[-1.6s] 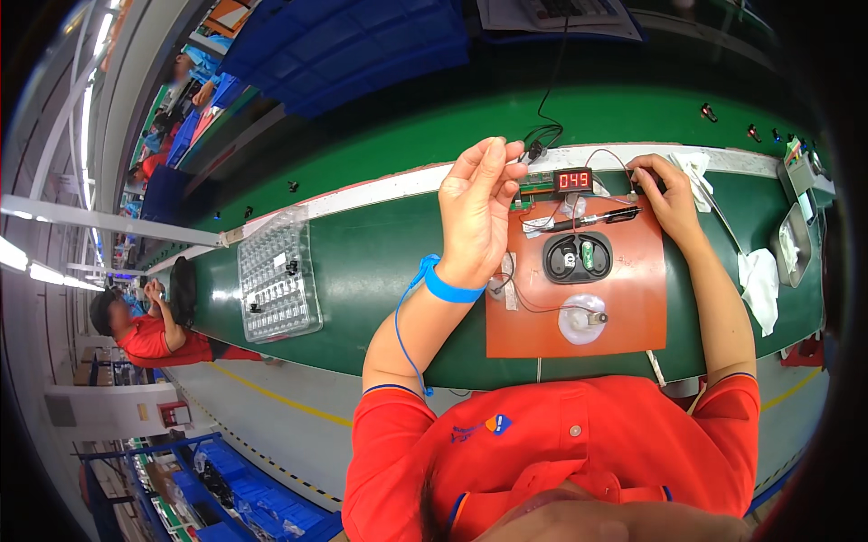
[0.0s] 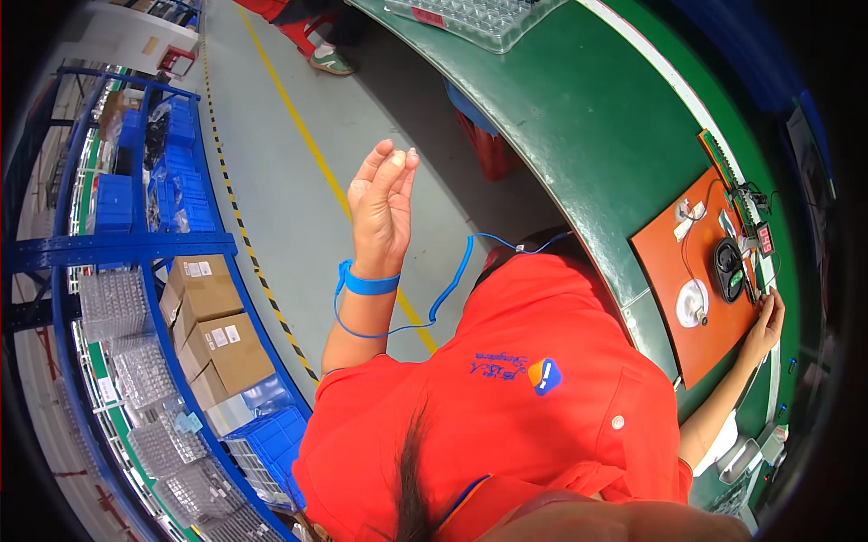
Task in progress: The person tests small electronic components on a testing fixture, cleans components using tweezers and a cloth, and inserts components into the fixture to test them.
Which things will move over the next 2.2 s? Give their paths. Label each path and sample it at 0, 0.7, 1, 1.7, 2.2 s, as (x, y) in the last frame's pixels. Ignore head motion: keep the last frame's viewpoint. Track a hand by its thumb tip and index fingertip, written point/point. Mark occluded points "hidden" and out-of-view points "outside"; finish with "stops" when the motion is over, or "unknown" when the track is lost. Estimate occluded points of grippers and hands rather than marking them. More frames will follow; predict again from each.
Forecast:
left hand: (393, 156)/(386, 139) (388, 162)/(395, 151) (387, 167)/(393, 155) (402, 153)/(396, 135) (645, 37)/(632, 7)

